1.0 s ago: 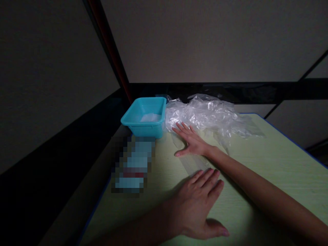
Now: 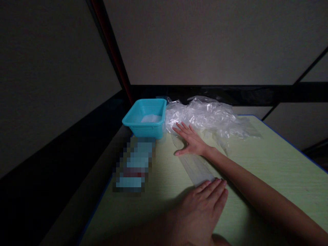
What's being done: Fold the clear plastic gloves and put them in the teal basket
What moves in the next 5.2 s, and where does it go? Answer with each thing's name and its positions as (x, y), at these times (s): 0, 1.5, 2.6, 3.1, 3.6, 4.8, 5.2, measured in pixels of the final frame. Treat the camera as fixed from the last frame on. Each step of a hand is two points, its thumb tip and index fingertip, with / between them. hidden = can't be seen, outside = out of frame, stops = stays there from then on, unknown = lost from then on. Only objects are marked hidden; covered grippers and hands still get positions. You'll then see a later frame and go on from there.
left hand: (237, 245)/(229, 191) outside/(245, 206) (196, 182)/(195, 163) (197, 183)/(196, 164) (196, 183)/(195, 163) (205, 199)/(215, 186) (206, 200)/(216, 186)
right hand: (175, 157)/(172, 128) (217, 170)/(206, 176) (219, 183)/(225, 188) (219, 184)/(209, 180) (220, 187)/(214, 186) (220, 184)/(214, 184) (219, 182)/(212, 181)

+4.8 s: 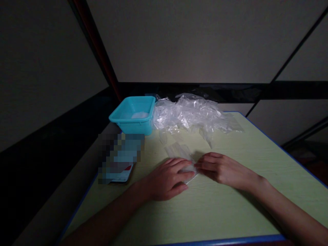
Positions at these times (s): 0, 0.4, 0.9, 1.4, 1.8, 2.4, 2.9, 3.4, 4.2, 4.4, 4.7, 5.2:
clear plastic glove: (182, 156) (183, 157) (186, 166) (187, 162) (186, 159) (188, 158) (185, 154) (183, 155) (181, 158) (185, 163) stops
left hand: (187, 188)/(197, 176) (188, 189)/(197, 176) (178, 175)/(187, 170) (184, 185)/(185, 171) (184, 172)/(184, 174) (181, 166)/(176, 177) (179, 162)/(174, 147) (179, 162)/(174, 142) (175, 162)/(177, 153) (184, 169)/(187, 152) (189, 173)/(186, 155) (191, 177)/(186, 156)
right hand: (202, 174)/(197, 174) (201, 172)/(195, 172) (203, 177)/(194, 175) (204, 168)/(201, 171) (205, 173)/(197, 168) (196, 162)/(201, 169) (191, 152)/(193, 146) (189, 159)/(185, 147) (181, 176)/(179, 152) (182, 174)/(180, 150) (184, 175)/(181, 151) unknown

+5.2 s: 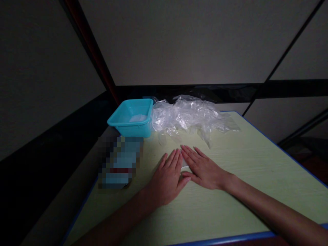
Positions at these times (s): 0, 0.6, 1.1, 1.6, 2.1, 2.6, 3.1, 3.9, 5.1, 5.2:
left hand: (190, 177)/(185, 157) (185, 187)/(187, 161) (183, 189)/(188, 165) (183, 193)/(188, 163) (182, 192)/(188, 163) (182, 193)/(187, 164) (180, 190)/(180, 151) (179, 175)/(181, 158) (180, 160)/(178, 165) (180, 159)/(176, 166)

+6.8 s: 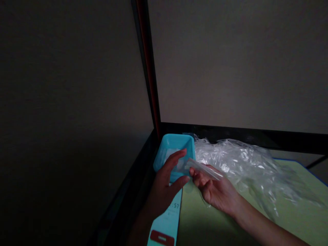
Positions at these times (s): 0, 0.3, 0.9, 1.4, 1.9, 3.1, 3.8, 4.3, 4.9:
clear plastic glove: (203, 169) (198, 168) (203, 175) (199, 161) (205, 164) (182, 151) (178, 162) (178, 163) (178, 164)
left hand: (188, 175)/(185, 154) (188, 163)/(187, 168) (196, 164)/(189, 169) (191, 160)/(186, 159) (205, 183)/(212, 178) (177, 137)/(175, 137) (181, 142)/(178, 140) unknown
right hand: (198, 165)/(193, 168) (206, 159)/(192, 173) (202, 166)/(204, 167) (202, 155)/(203, 159) (209, 160)/(212, 157) (219, 165)/(219, 160) (218, 174)/(216, 170) (220, 178)/(216, 174) (222, 179)/(218, 177)

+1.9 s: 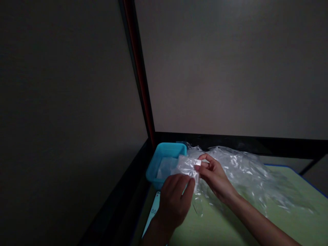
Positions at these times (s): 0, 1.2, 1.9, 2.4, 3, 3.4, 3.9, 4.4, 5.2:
clear plastic glove: (189, 169) (175, 159) (172, 170) (172, 172) (172, 173) (173, 172) stops
left hand: (192, 189)/(198, 184) (171, 146)/(170, 146) (176, 151)/(174, 149) unknown
right hand: (195, 167)/(200, 164) (207, 172)/(208, 167) (208, 181)/(206, 177) (211, 185)/(207, 181) (213, 186)/(209, 184) (214, 187)/(211, 185) (231, 200)/(226, 198) (260, 236)/(254, 235) (246, 222)/(239, 213)

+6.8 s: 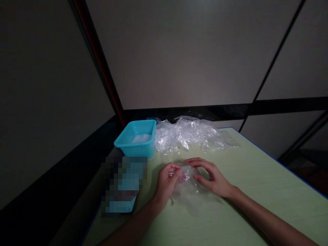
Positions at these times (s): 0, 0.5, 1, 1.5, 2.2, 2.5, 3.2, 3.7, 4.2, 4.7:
clear plastic glove: (189, 184) (188, 181) (188, 170) (190, 169) (205, 193) (205, 200) (207, 207) (208, 206) (209, 204) (208, 202)
left hand: (184, 169)/(180, 171) (172, 159)/(178, 166) unknown
right hand: (195, 176)/(188, 167) (207, 190)/(190, 160) (204, 166)/(196, 167) (206, 153)/(207, 158) (214, 160)/(213, 155) (210, 156)/(205, 154) (194, 197)/(183, 169) (193, 190)/(185, 167) (194, 186)/(187, 164) unknown

